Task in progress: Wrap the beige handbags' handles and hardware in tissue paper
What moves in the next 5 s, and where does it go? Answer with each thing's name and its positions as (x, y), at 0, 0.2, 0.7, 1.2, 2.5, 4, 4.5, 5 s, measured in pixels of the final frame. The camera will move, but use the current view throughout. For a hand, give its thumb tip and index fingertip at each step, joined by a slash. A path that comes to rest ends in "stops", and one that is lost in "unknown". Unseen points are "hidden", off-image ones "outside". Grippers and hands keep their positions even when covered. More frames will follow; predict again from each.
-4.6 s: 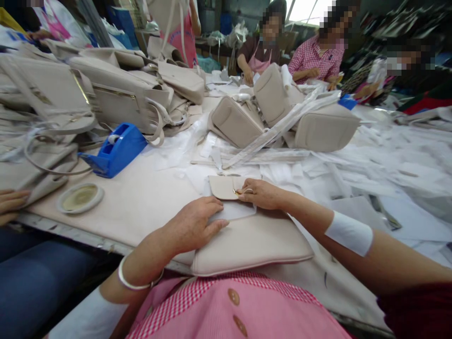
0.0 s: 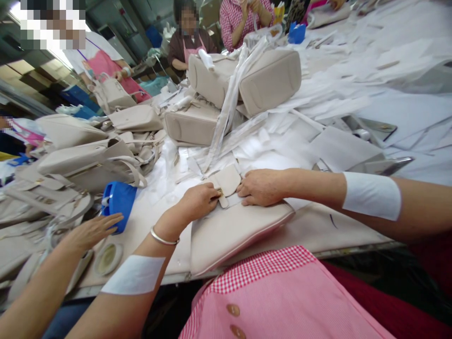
beige handbag with buckle flap: (234, 221) (235, 221) (217, 231) (203, 244) (168, 100) hidden (353, 19) (353, 19)
beige handbag with gold bar: (268, 79) (268, 79) (268, 79) (268, 79) (268, 79) (268, 79) (268, 79) (258, 83)
right hand: (244, 205)/(248, 203) (249, 202)/(253, 204) (223, 189)/(224, 191) (219, 199)/(209, 192) (230, 113)/(222, 111) unknown

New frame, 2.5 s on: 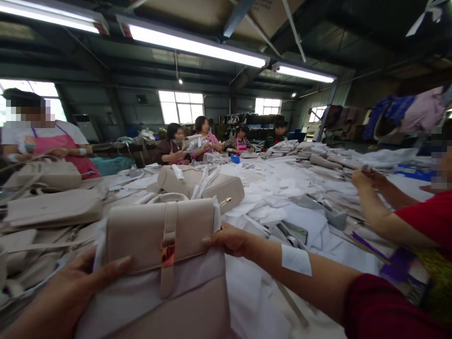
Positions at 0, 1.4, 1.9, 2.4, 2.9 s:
beige handbag with buckle flap: (161, 268) hidden (264, 167) stops
beige handbag with gold bar: (225, 191) (225, 191) (225, 191) (220, 192) (197, 195)

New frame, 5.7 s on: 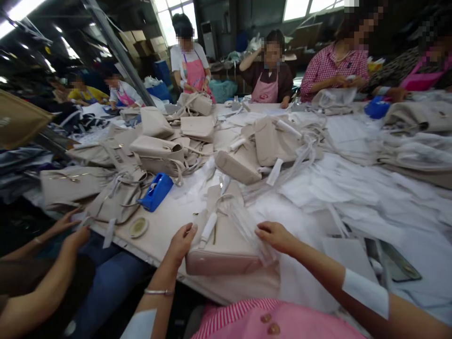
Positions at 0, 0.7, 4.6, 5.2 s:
beige handbag with gold bar: (225, 235) (234, 231) (240, 237) (254, 249)
translucent strap sleeve: (249, 229) (254, 197) (201, 206) (235, 232)
left hand: (195, 225)/(193, 223) (210, 236)/(212, 215) (205, 238)/(202, 236) (239, 232)/(241, 235)
right hand: (256, 229)/(257, 234) (251, 183)/(251, 181) (275, 235)/(270, 230) (281, 245)/(283, 231)

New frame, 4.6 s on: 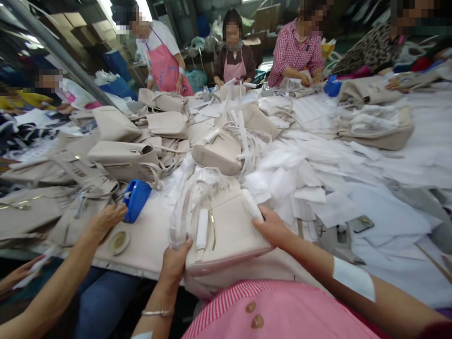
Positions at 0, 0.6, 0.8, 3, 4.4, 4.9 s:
beige handbag with gold bar: (226, 229) (238, 236) (246, 239) hidden hidden (248, 200)
white tissue sheet: hidden hidden hidden (328, 102) (345, 83) (326, 143)
translucent strap sleeve: (182, 207) (211, 226) (227, 228) hidden hidden hidden
left hand: (190, 238)/(188, 236) (215, 226)/(219, 228) (237, 229)/(241, 232) unknown
right hand: (256, 219)/(252, 216) (262, 227)/(263, 214) (259, 218)/(251, 217) (329, 129)/(327, 130) (348, 92)/(350, 88) (358, 154)/(355, 145)

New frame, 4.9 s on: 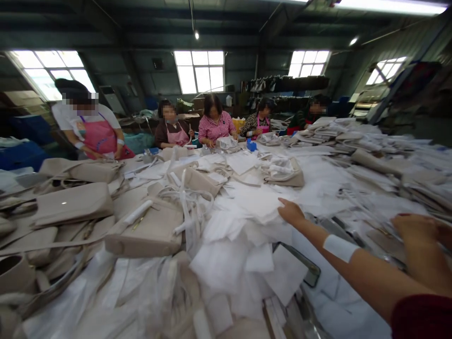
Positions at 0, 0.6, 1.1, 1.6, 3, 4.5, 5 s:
beige handbag with gold bar: (194, 306) outside outside outside outside outside outside
white tissue sheet: (256, 200) (268, 157) outside outside outside outside outside
right hand: (280, 208)/(275, 198) (283, 216)/(265, 204) unknown

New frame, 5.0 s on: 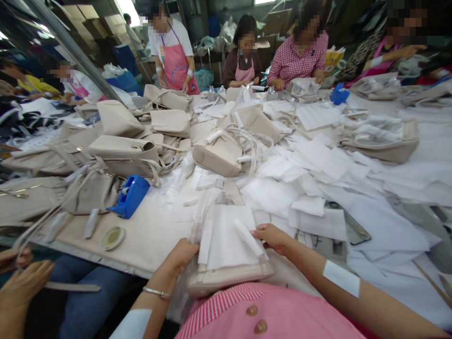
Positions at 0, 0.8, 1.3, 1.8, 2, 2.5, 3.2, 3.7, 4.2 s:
translucent strap sleeve: (187, 264) (187, 263) (203, 212) (242, 219) (293, 267) (291, 234) (236, 196) (218, 202) (237, 203)
left hand: (207, 246)/(206, 247) (205, 245)/(205, 244) (204, 220)/(206, 212) (227, 231)/(229, 237) (178, 194)/(182, 199) (206, 184)/(202, 175) (231, 180)/(234, 183) (240, 217)/(243, 217) (244, 229)/(241, 237)
right hand: (250, 233)/(256, 239) (256, 237)/(259, 233) (252, 220)/(251, 222) (256, 226)/(257, 228) (297, 193)/(291, 199) (283, 176)/(279, 177) (247, 226)/(247, 235) (255, 216)/(251, 234) (253, 230)/(250, 232)

